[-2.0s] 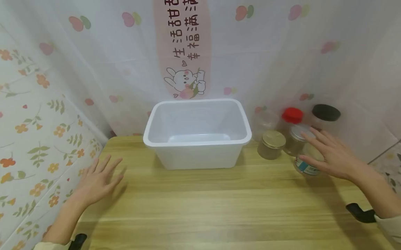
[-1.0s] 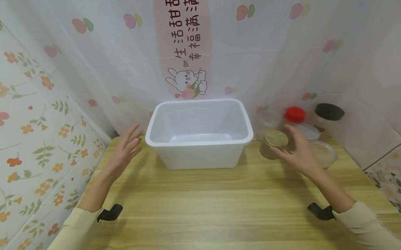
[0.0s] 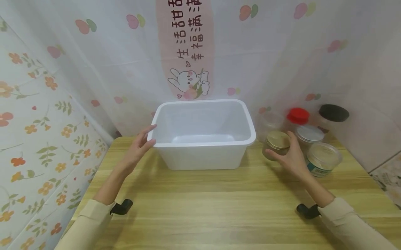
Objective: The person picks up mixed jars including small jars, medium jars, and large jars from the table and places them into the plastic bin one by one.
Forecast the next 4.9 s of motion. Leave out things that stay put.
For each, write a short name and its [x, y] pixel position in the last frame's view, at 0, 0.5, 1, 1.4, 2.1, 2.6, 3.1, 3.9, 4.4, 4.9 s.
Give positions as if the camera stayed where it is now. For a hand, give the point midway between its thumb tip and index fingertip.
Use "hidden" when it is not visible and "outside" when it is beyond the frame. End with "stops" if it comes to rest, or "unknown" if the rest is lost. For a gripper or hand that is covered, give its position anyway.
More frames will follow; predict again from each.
small glass jar with gold lid: [276, 145] [276, 145] [275, 147] [273, 145] [277, 133] [278, 124] [276, 120] [270, 109] [266, 104] [257, 100]
right hand: [282, 140] [282, 140] [281, 141] [279, 138] [283, 125] [283, 117] [279, 113] [269, 103] [265, 99] [254, 97]

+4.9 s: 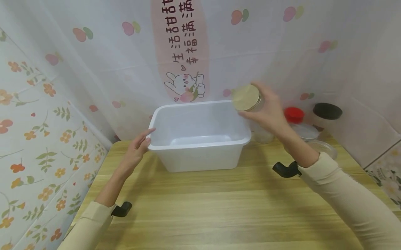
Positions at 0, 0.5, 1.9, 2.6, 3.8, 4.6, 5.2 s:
small glass jar with gold lid: [250, 101] [242, 102] [223, 115] [220, 123] [213, 134] stops
right hand: [248, 98] [238, 99] [218, 115] [216, 123] [244, 113] [260, 118] [272, 120]

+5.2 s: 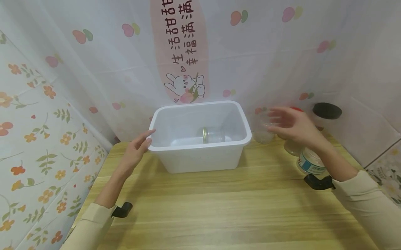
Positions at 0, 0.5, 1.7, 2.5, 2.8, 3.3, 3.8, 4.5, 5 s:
right hand: [272, 120] [279, 122] [294, 125] [314, 129] [317, 132] [322, 138] [325, 147] [326, 150] [324, 153]

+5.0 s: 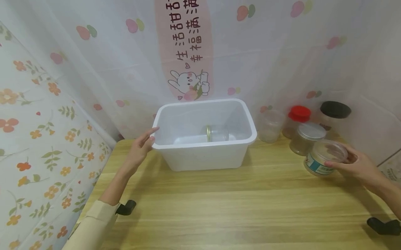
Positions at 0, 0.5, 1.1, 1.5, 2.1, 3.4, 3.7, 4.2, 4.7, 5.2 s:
wide clear jar with teal label: [325, 158] [330, 155] [332, 149] [329, 146] [323, 140] [304, 135] [301, 134] [297, 131] [296, 128] [294, 129]
right hand: [332, 153] [337, 148] [339, 143] [336, 140] [331, 133] [308, 131] [305, 129] [302, 125] stops

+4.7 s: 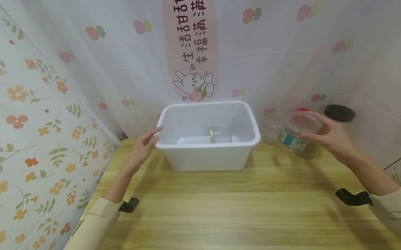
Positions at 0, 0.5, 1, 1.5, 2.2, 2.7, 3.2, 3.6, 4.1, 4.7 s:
wide clear jar with teal label: [300, 131] [297, 131] [296, 125] [289, 118] [280, 115] [275, 113] [271, 108] [268, 105] [259, 102] [245, 103]
right hand: [305, 125] [304, 125] [299, 118] [291, 111] [280, 107] [275, 106] [272, 101] [267, 97] [259, 94] [244, 97]

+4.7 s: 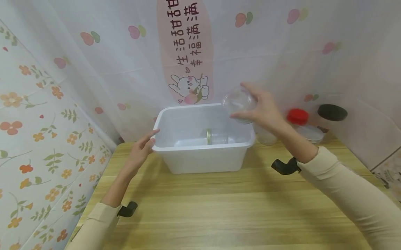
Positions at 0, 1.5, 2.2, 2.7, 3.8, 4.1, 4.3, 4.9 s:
wide clear jar with teal label: [239, 105] hidden [195, 142] stops
right hand: [238, 98] [226, 116] [250, 120] [268, 126] [281, 136] [282, 137] [285, 138] [292, 139]

